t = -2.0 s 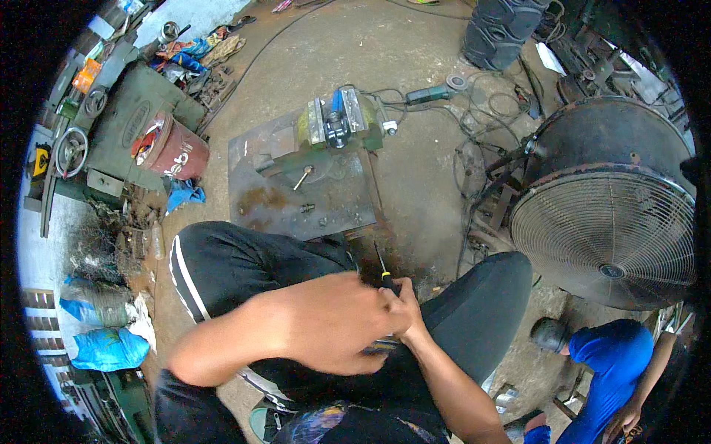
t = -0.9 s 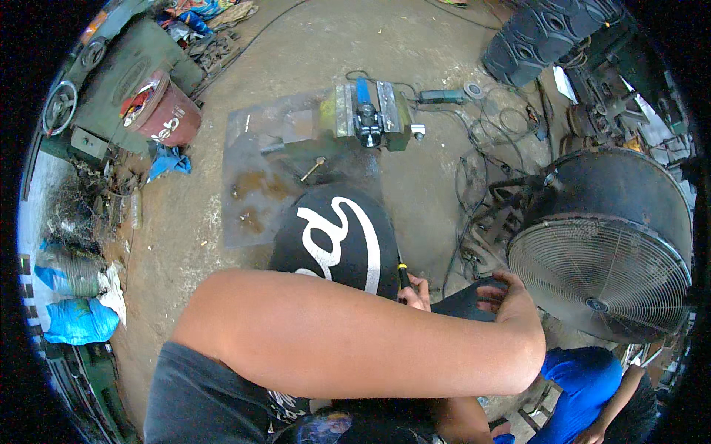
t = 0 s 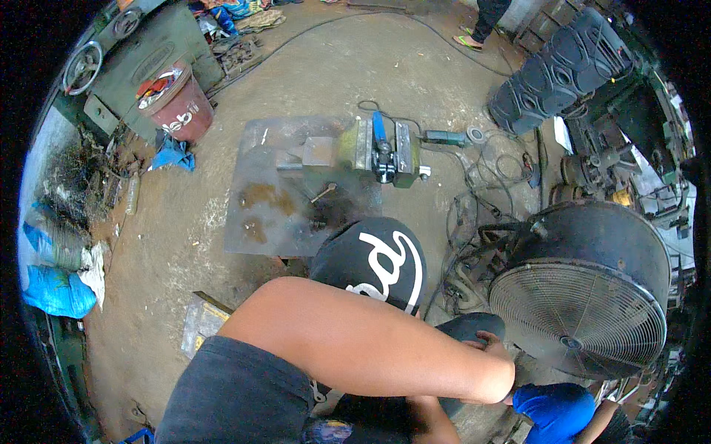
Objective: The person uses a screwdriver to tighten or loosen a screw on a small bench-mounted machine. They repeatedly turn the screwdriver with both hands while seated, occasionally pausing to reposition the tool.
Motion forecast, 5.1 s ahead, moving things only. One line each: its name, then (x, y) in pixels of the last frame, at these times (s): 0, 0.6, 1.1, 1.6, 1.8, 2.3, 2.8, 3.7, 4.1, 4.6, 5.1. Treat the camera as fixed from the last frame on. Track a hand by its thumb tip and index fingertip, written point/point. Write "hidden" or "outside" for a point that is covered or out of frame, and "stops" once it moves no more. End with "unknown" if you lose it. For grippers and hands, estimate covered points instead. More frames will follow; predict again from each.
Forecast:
long metal hand tool with black and yellow handle: hidden hidden hidden hidden hidden (398, 314) (387, 283) (384, 276) (388, 286) stops
left hand: (447, 388)/(450, 364) (476, 359)/(479, 340) (468, 378)/(465, 359) (476, 379)/(471, 360) (461, 377)/(464, 359) (433, 312)/(428, 288) (421, 275)/(407, 250) stops
right hand: (401, 322)/(407, 311) (412, 332)/(416, 323) (415, 334)/(417, 326) (418, 336)/(417, 329) (418, 335)/(416, 328) (407, 315)/(389, 317) (390, 297)/(374, 300) (388, 297)/(371, 301) (382, 298)/(368, 303) (383, 297)/(367, 303) (381, 299)/(365, 308)

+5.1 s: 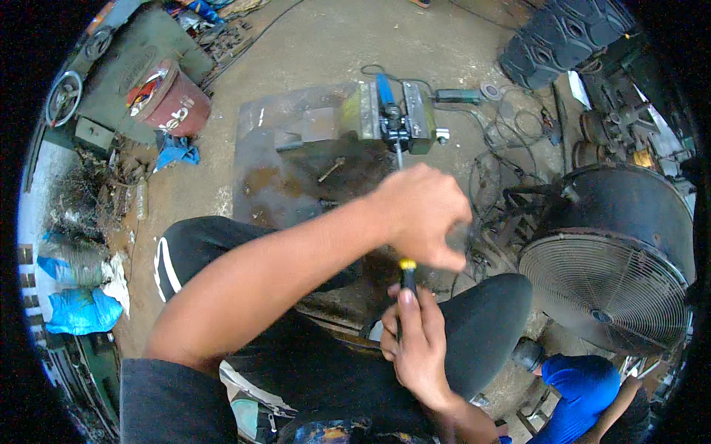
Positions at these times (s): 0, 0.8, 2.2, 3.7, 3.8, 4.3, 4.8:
long metal hand tool with black and yellow handle: (408, 266) (408, 264) (411, 265) (417, 256) (416, 237) stops
left hand: (447, 258)/(435, 227) (449, 254)/(434, 225) (447, 256)/(440, 226) (455, 234)/(437, 211) (456, 225)/(438, 204) (447, 228)/(434, 209) (454, 222)/(438, 201)
right hand: (404, 285)/(388, 295) (409, 284)/(392, 293) (411, 286)/(396, 295) (410, 276)/(395, 287) (418, 274)/(401, 282) (409, 267)/(394, 275) (410, 270)/(395, 282)

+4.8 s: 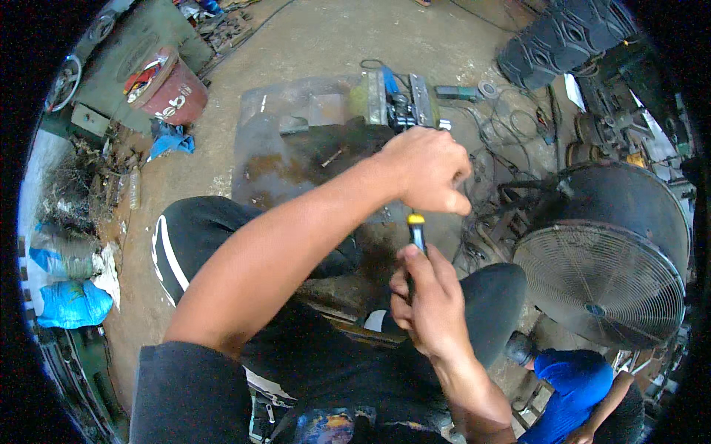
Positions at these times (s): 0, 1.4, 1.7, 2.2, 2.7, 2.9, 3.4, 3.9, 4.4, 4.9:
long metal hand tool with black and yellow handle: (416, 221) (397, 279) (400, 282) (397, 281) (400, 280) (402, 281) (401, 281) (405, 279) (441, 283) (422, 252)
left hand: (457, 208)/(441, 187) (391, 278)/(396, 258) (422, 204)/(413, 184) (434, 207)/(424, 180) (446, 202)/(429, 183) (443, 197)/(427, 181) (464, 198)/(441, 171) (465, 232)/(446, 211) (473, 258)/(472, 237) (454, 240)/(452, 213)
right hand: (417, 249)/(401, 262) (386, 297)/(387, 299) (387, 298)/(389, 296) (386, 298)/(390, 298) (389, 299)/(390, 297) (391, 298)/(392, 295) (392, 299)/(390, 297) (393, 298)/(395, 297) (439, 296)/(424, 301) (425, 263)/(406, 272)

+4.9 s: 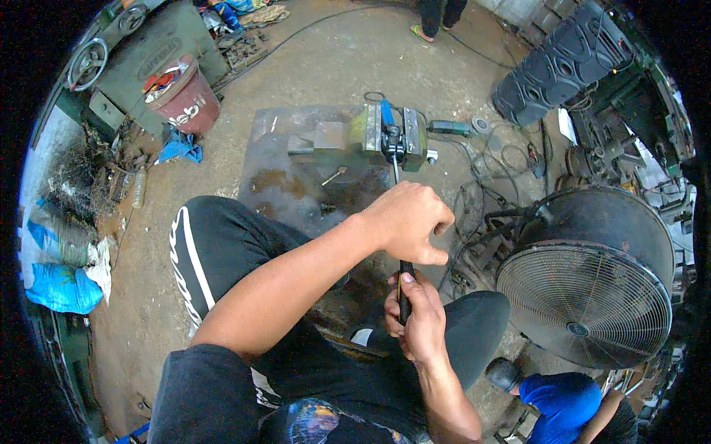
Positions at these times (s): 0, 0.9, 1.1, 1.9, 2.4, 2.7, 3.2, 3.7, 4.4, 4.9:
long metal hand tool with black and yellow handle: (405, 264) (404, 251) (400, 256) (396, 278) (397, 270) (397, 261) (397, 248) (396, 252) (401, 255) (403, 254)
left hand: (434, 254)/(434, 231) (436, 242)/(427, 226) (429, 249)/(423, 231) (425, 262)/(415, 243) (425, 258)/(420, 237) (428, 251)/(420, 231) (430, 240)/(422, 223) (426, 242)/(417, 225) (430, 245)/(419, 228) (431, 247)/(420, 229)
right hand: (407, 272)/(391, 281) (406, 267)/(391, 278) (397, 266)/(387, 279) (402, 279)/(383, 296) (402, 275)/(386, 292) (400, 267)/(385, 286) (400, 258)/(383, 278) (396, 260)/(386, 280) (400, 267)/(386, 289) (401, 259)/(387, 281)

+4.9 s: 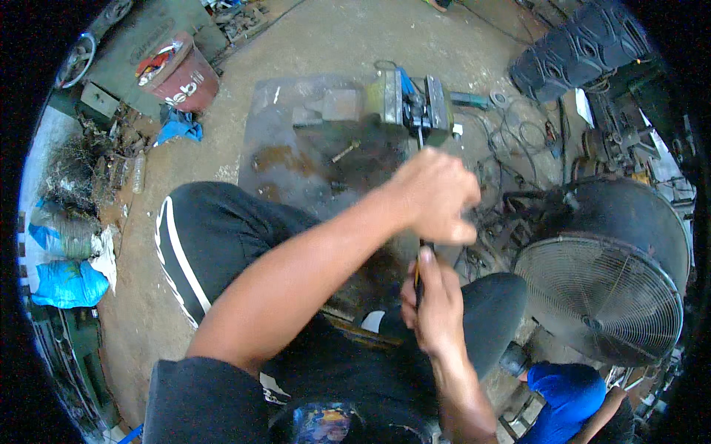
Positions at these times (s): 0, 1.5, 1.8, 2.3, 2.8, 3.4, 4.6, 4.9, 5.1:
long metal hand tool with black and yellow handle: (427, 243) (427, 240) (424, 240) (426, 233) (428, 233) (431, 249) (428, 248) (426, 279) (430, 272)
left hand: (457, 235)/(446, 214) (464, 228)/(449, 208) (461, 230)/(447, 213) (460, 218)/(447, 201) (458, 224)/(446, 208) (460, 229)/(446, 209) (460, 223)/(444, 207) (454, 264)/(442, 246) (461, 252)/(448, 232)
right hand: (426, 250)/(408, 273) (432, 251)/(410, 270) (427, 268)/(409, 285) (426, 247)/(410, 267) (428, 253)/(410, 271) (423, 260)/(413, 289) (425, 262)/(413, 286) (418, 299)/(410, 313) (427, 289)/(415, 296)

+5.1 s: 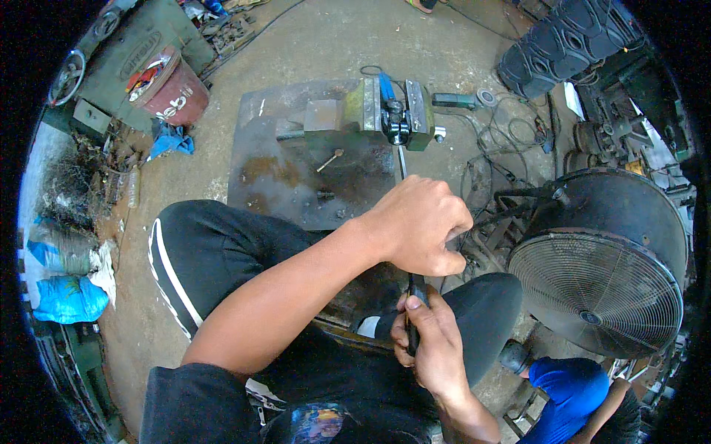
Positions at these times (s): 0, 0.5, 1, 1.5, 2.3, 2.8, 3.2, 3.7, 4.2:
long metal hand tool with black and yellow handle: (416, 277) (413, 260) (416, 261) (409, 254) (415, 257) (416, 255) (412, 234) (415, 232) (407, 232)
left hand: (446, 255)/(431, 236) (445, 240)/(428, 218) (447, 240)/(432, 222) (445, 232)/(434, 212) (447, 236)/(430, 216) (448, 233)/(429, 212) (444, 214)/(424, 196) (448, 217)/(427, 198) (441, 213)/(420, 196)
right hand: (412, 295)/(401, 301) (408, 280)/(396, 290) (413, 275)/(402, 290) (397, 267)/(395, 293) (408, 264)/(391, 283) (406, 266)/(394, 285) (411, 250)/(398, 268) (419, 255)/(404, 277) (412, 262)/(399, 286)

